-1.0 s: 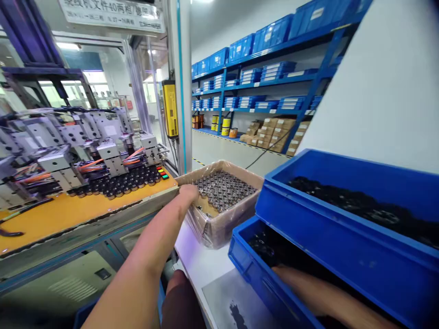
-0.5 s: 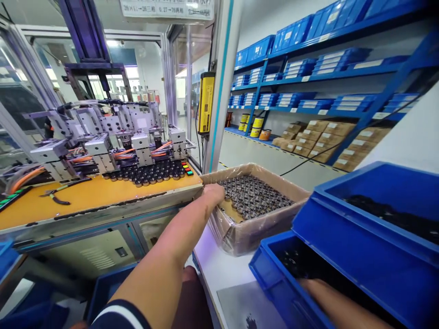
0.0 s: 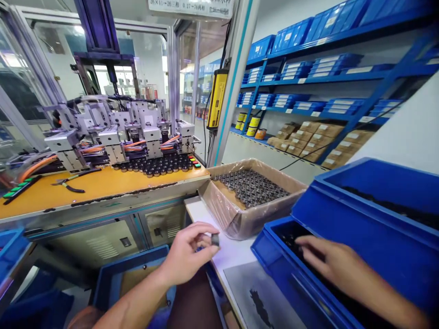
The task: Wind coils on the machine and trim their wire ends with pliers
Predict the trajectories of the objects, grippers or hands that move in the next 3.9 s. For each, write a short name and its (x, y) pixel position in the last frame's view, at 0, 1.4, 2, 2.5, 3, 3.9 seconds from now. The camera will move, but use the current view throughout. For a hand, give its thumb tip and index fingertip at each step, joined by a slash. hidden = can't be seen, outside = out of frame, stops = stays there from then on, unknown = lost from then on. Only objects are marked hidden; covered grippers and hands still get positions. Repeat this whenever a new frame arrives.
silver metal stator core: (215, 239) (230, 285) (230, 288) stops
left hand: (219, 248)/(219, 234) (243, 314)/(234, 269) (245, 324)/(235, 277) (247, 322)/(236, 275) stops
right hand: (300, 246)/(296, 245) (252, 297)/(239, 279) (251, 300)/(241, 283) (250, 299)/(241, 285) (252, 298)/(241, 288) (249, 302)/(242, 288)

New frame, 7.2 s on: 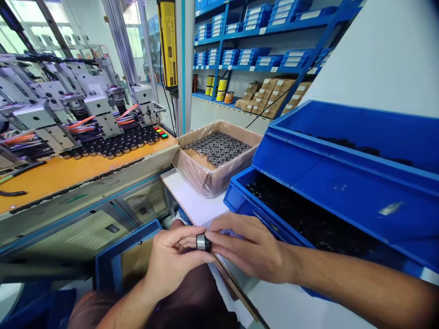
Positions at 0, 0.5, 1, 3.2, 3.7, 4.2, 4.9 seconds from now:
silver metal stator core: (200, 242) (207, 241) (212, 238) hidden hidden hidden hidden
black plastic end cap: (207, 243) (207, 234) (211, 231) hidden hidden hidden hidden
left hand: (214, 262)/(206, 231) (210, 249)/(206, 226) (214, 243)/(209, 224) (147, 149)/(146, 144) unknown

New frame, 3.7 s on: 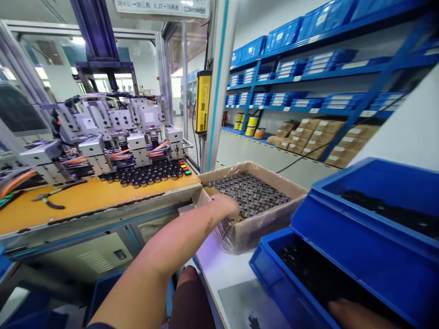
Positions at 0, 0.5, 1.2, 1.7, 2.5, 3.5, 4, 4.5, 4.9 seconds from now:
silver metal stator core: hidden hidden outside outside outside outside outside (196, 328) (223, 328)
black plastic end cap: hidden hidden outside outside outside outside outside (191, 325) (217, 325)
black plastic end cap: hidden hidden hidden hidden hidden hidden hidden (269, 314) outside

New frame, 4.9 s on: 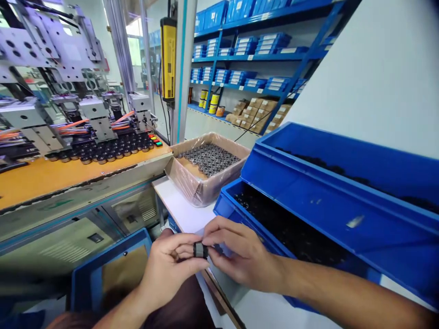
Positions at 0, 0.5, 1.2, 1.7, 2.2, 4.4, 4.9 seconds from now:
left hand: (209, 267)/(204, 241) (206, 267)/(199, 236) (211, 270)/(204, 241) (206, 261)/(200, 237) (204, 256)/(199, 241) (197, 173)/(193, 170) (202, 169)/(199, 166)
right hand: (211, 246)/(204, 247) (211, 252)/(202, 242) (214, 259)/(205, 251) (210, 255)/(203, 249) (211, 251)/(202, 246) unknown

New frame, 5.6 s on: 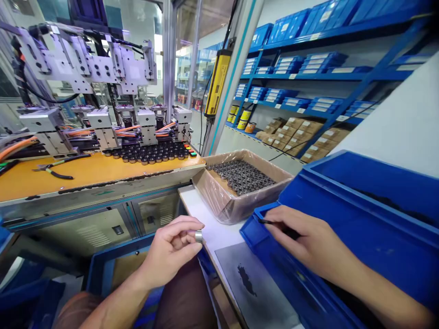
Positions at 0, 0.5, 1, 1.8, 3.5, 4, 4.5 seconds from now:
silver metal stator core: (198, 237) (228, 263) (230, 264) (231, 266) hidden (211, 261) (215, 252)
black plastic end cap: (268, 221) (236, 265) (239, 267) (239, 269) hidden (206, 260) (211, 251)
left hand: (202, 245)/(206, 231) (239, 282)/(233, 254) (241, 288)/(237, 253) (243, 290)/(239, 254) unknown
right hand: (267, 227)/(263, 227) (243, 274)/(241, 275) (249, 271)/(241, 261) (254, 278)/(240, 266) unknown

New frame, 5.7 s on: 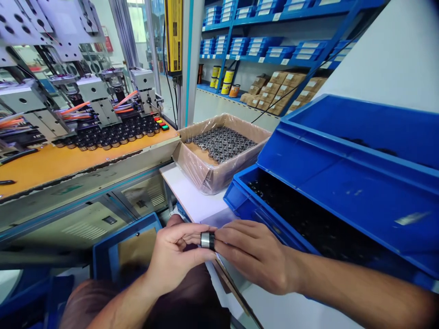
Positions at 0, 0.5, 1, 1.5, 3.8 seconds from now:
silver metal stator core: (205, 240) (212, 242) (211, 248) (219, 242) hidden
left hand: (218, 257)/(211, 228) (226, 255)/(213, 231) (220, 258)/(215, 235) (211, 242)/(214, 223) (206, 149)/(204, 146)
right hand: (231, 257)/(212, 250) (223, 252)/(220, 243) (226, 249)/(216, 243) (228, 243)/(216, 236) unknown

